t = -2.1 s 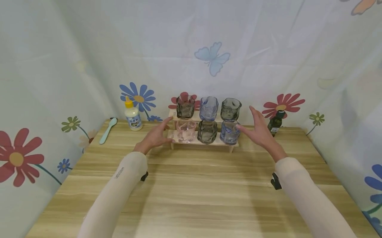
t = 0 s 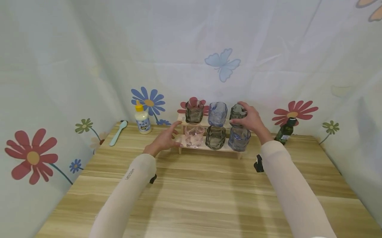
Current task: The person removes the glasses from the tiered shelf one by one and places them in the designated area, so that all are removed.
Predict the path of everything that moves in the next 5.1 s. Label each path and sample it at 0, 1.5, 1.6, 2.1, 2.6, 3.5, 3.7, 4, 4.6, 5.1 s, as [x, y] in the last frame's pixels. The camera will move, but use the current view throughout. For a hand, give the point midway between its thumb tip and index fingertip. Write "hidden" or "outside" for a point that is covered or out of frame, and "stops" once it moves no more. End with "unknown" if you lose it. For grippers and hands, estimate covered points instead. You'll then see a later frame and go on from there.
smoky gray glass: [239, 114] [240, 114] [241, 112] [246, 112] [256, 116] [266, 130] [266, 135] [266, 140] [266, 151] [265, 156]
right hand: [230, 111] [232, 108] [233, 108] [238, 107] [248, 110] [257, 125] [257, 130] [257, 135] [256, 145] [256, 151]

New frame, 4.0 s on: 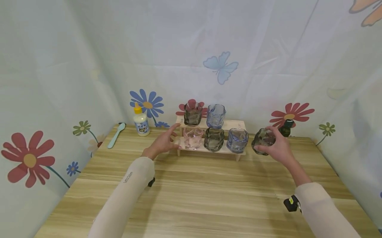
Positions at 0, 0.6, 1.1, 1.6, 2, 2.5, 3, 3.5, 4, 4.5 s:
smoky gray glass: [264, 141] [264, 152] [263, 158] [262, 160] stops
right hand: [255, 137] [255, 147] [255, 153] [253, 156] [253, 156] [253, 155] [251, 136] [235, 118] [221, 111] [210, 111]

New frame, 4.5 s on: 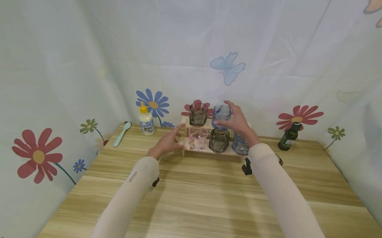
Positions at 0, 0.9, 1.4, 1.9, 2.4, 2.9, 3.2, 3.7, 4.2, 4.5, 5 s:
blue glass: [221, 117] [221, 117] [221, 117] [221, 117] [224, 113] [236, 111] [243, 113] [258, 119] [272, 125] [277, 130] [288, 140]
right hand: [216, 112] [212, 112] [212, 113] [211, 113] [215, 109] [226, 106] [234, 107] [248, 113] [261, 119] [266, 123] [277, 133]

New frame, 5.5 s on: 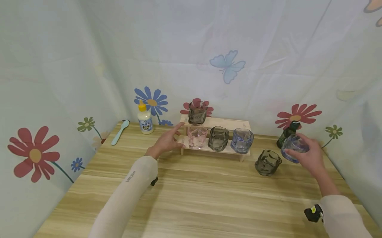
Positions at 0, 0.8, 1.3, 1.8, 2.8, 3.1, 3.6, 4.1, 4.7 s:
blue glass: [294, 149] [293, 163] stops
right hand: [285, 140] [282, 156] [282, 158] [281, 159] [285, 152] [280, 135] [250, 118] [225, 112] [209, 110]

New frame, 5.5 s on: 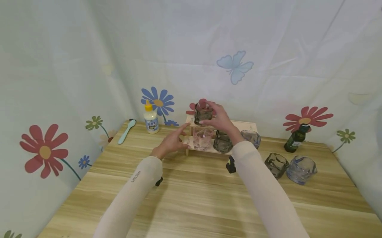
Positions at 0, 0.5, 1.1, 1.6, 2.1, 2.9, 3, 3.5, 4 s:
smoky gray glass: [204, 114] [204, 114] [203, 114] [204, 114] [204, 114] [211, 110] [214, 110] [224, 111] [242, 116]
right hand: [199, 112] [195, 111] [193, 111] [194, 110] [194, 110] [201, 106] [204, 106] [214, 107] [232, 111]

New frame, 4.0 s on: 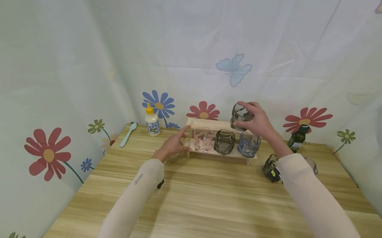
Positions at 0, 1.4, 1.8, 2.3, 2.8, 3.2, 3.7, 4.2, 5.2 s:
smoky gray glass: [242, 117] [304, 135] [318, 142] [329, 152] [334, 162] [331, 170] [327, 172] [326, 172] [324, 174]
right hand: [232, 112] [292, 127] [309, 132] [323, 144] [327, 154] [321, 160] [316, 164] [316, 164] [322, 149]

